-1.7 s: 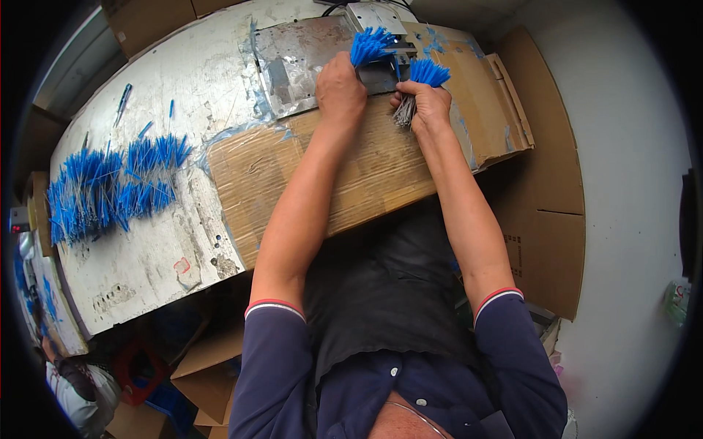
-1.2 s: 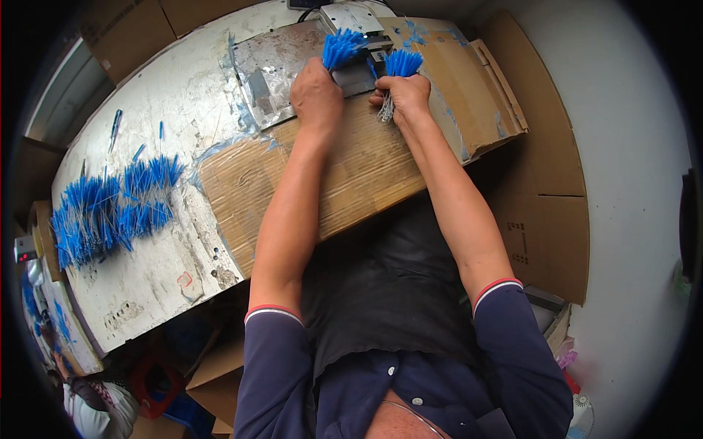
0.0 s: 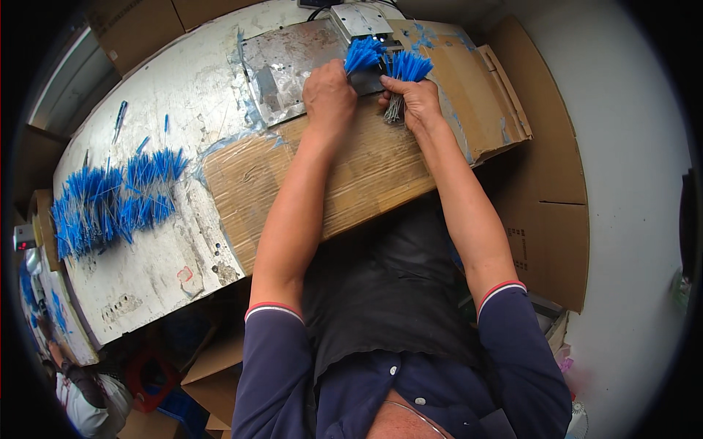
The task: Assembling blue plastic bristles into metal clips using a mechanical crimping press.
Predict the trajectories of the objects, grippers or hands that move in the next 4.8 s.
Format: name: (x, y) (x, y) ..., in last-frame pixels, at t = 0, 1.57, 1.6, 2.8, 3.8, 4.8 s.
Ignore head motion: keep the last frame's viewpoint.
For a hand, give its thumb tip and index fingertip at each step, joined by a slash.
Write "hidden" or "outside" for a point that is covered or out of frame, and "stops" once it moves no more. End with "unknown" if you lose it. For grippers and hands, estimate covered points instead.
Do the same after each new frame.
bundle of blue-tipped wire brushes: (361, 57) (314, 43) (314, 43) (362, 56) (352, 50) (326, 50)
bundle of blue-tipped wire brushes: (405, 77) (403, 71) (403, 71) (409, 78) (389, 85) (394, 81)
left hand: (345, 73)/(340, 67) (325, 55)/(322, 58) (325, 55)/(321, 58) (342, 76)/(341, 71) (363, 67)/(361, 65) (344, 64)/(341, 62)
right hand: (382, 78)/(388, 80) (379, 76)/(388, 80) (379, 76)/(388, 80) (384, 82)/(393, 80) (368, 93)/(371, 85) (371, 92)/(378, 86)

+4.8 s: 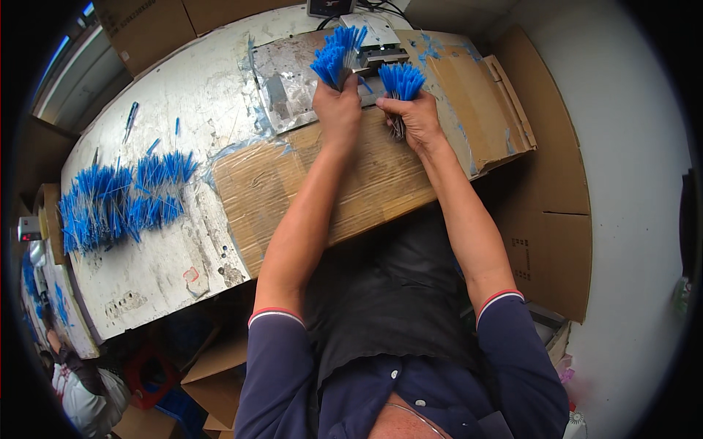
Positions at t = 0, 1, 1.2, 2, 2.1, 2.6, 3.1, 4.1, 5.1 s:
bundle of blue-tipped wire brushes: (335, 59) (358, 62) (365, 63) (363, 61) (361, 59) (353, 60) (330, 55) (368, 66) (346, 58)
bundle of blue-tipped wire brushes: (401, 91) (414, 83) (420, 85) (416, 89) (413, 89) (397, 100) (404, 85) (416, 88) (410, 82)
left hand: (352, 73)/(350, 71) (347, 81)/(346, 74) (352, 83)/(351, 74) (350, 82)/(349, 73) (354, 78)/(351, 69) (360, 73)/(357, 67) (340, 73)/(337, 69) (351, 84)/(352, 77) (339, 75)/(335, 71)
right hand: (378, 101)/(385, 96) (395, 86)/(402, 88) (401, 86)/(406, 87) (397, 90)/(400, 91) (393, 91)/(395, 92) (377, 106)/(379, 102) (388, 90)/(394, 94) (393, 94)/(398, 95) (388, 83)/(393, 86)

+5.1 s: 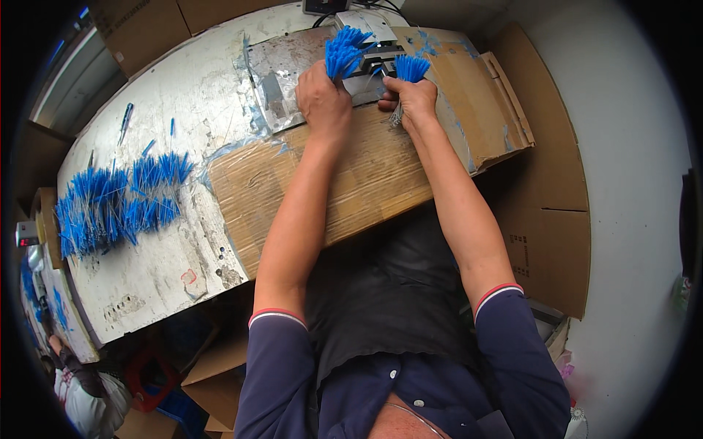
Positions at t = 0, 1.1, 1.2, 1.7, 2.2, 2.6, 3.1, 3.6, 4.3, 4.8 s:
bundle of blue-tipped wire brushes: (343, 56) (346, 56) (346, 57) (362, 63) (367, 65) (346, 56) (345, 54) (362, 62) (332, 52) (353, 58)
left hand: (336, 73)/(332, 68) (338, 77)/(335, 75) (339, 75)/(334, 74) (343, 84)/(342, 76) (347, 84)/(347, 76) (337, 76)/(333, 74) (337, 74)/(333, 69) (346, 80)/(343, 72) (331, 73)/(325, 71) (342, 73)/(335, 72)

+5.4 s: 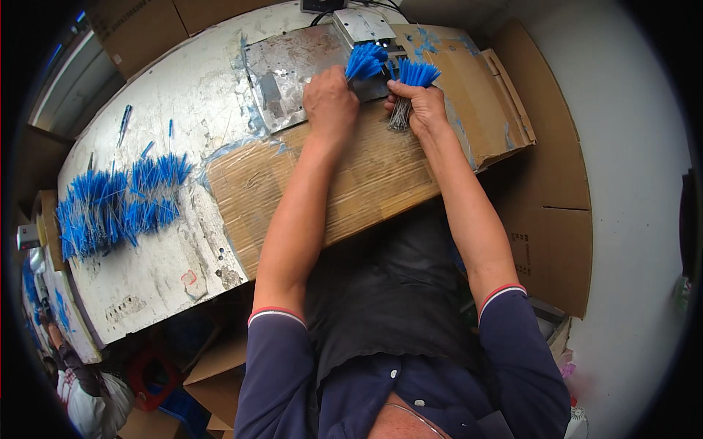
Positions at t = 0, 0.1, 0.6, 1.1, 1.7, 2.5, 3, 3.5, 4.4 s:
bundle of blue-tipped wire brushes: (362, 63) (363, 63) (343, 53) (359, 58) (366, 63) (340, 53) (339, 53) (332, 53) (358, 59)
bundle of blue-tipped wire brushes: (412, 83) (410, 83) (407, 76) (412, 82) (411, 84) (400, 87) (393, 85) (410, 80) (413, 84)
left hand: (343, 81)/(342, 77) (342, 82)/(341, 78) (334, 74)/(330, 70) (343, 78)/(339, 72) (343, 82)/(345, 72) (349, 67)/(342, 60) (348, 68)/(341, 62) (343, 65)/(341, 68) (345, 77)/(340, 72)
right hand: (390, 83)/(395, 84) (390, 84)/(396, 84) (383, 80)/(391, 82) (393, 79)/(395, 79) (389, 80)/(395, 82) (378, 84)/(383, 87) (369, 93)/(374, 89) (387, 85)/(395, 82) (396, 81)/(400, 83)

